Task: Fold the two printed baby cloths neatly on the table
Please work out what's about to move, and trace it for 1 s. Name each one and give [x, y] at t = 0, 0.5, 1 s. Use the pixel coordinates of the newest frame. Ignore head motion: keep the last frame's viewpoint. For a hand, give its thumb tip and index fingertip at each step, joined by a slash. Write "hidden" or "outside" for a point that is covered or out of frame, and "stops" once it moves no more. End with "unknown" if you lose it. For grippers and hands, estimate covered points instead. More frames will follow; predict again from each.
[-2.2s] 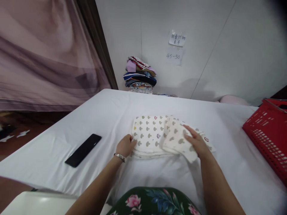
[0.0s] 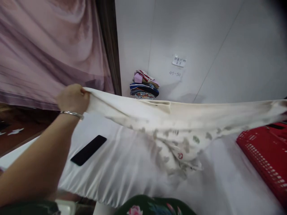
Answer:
cream mushroom-print baby cloth: [173, 130] [162, 155] [159, 155]
left hand: [88, 93]/[84, 94] [100, 118]/[96, 119] [136, 153]/[130, 145]

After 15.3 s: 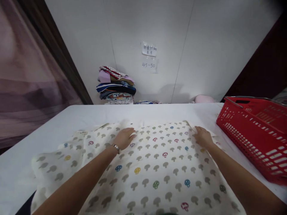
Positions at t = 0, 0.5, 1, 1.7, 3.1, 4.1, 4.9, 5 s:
cream mushroom-print baby cloth: [146, 167] [146, 168] [148, 169] [148, 157] [146, 157] [146, 159] [146, 155] [146, 154]
left hand: [134, 135]/[135, 132] [125, 133]/[125, 133] [107, 122]/[103, 124] [125, 116]/[123, 117] [146, 120]/[146, 119] [153, 119]/[152, 121] [152, 121]/[151, 122] [151, 121]/[150, 122]
right hand: [196, 134]/[194, 129] [221, 135]/[218, 133] [225, 133]/[225, 134] [197, 123]/[197, 124] [194, 122]/[193, 120] [179, 121]/[178, 121] [186, 121]/[185, 122] [187, 121]/[186, 122]

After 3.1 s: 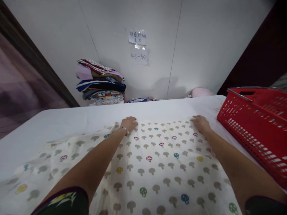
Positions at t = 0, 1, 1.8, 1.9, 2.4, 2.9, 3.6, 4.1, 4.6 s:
cream mushroom-print baby cloth: [139, 167] [138, 169] [139, 164] [139, 163] [140, 162] stops
left hand: [137, 122]/[137, 121] [146, 121]/[145, 123] [144, 123]/[143, 124] [143, 123]/[142, 124] [143, 122]/[142, 123] [142, 122]/[141, 123] [144, 121]/[142, 121] [143, 117]/[143, 119] [143, 119]/[144, 119]
right hand: [193, 120]/[191, 118] [176, 120]/[175, 120] [183, 119]/[183, 120] [184, 120]/[183, 120] [187, 120]/[187, 118] [193, 119]/[193, 120] stops

